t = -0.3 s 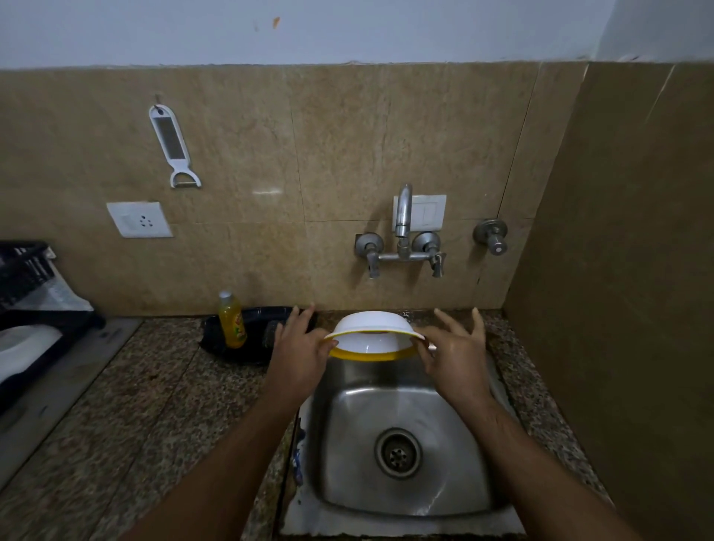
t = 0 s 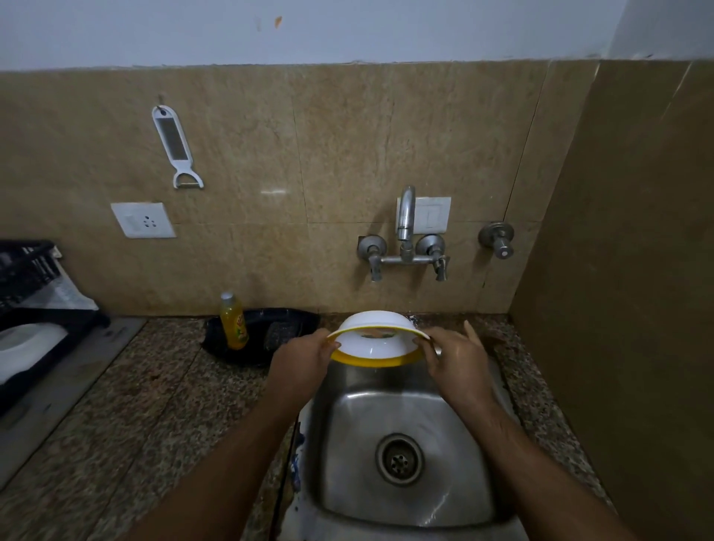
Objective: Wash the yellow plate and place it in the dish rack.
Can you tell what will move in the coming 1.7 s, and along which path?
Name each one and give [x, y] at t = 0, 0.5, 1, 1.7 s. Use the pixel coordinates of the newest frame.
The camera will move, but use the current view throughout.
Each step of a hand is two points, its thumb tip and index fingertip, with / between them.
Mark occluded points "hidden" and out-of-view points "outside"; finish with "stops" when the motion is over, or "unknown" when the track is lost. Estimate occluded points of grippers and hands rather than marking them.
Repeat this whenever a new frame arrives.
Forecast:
yellow and white plate: [378, 338] [299, 340] outside outside
left hand: [335, 340]/[327, 346] [253, 341]/[251, 351] outside outside
right hand: [421, 348]/[418, 342] [339, 347]/[332, 321] [46, 281]/[28, 248] outside

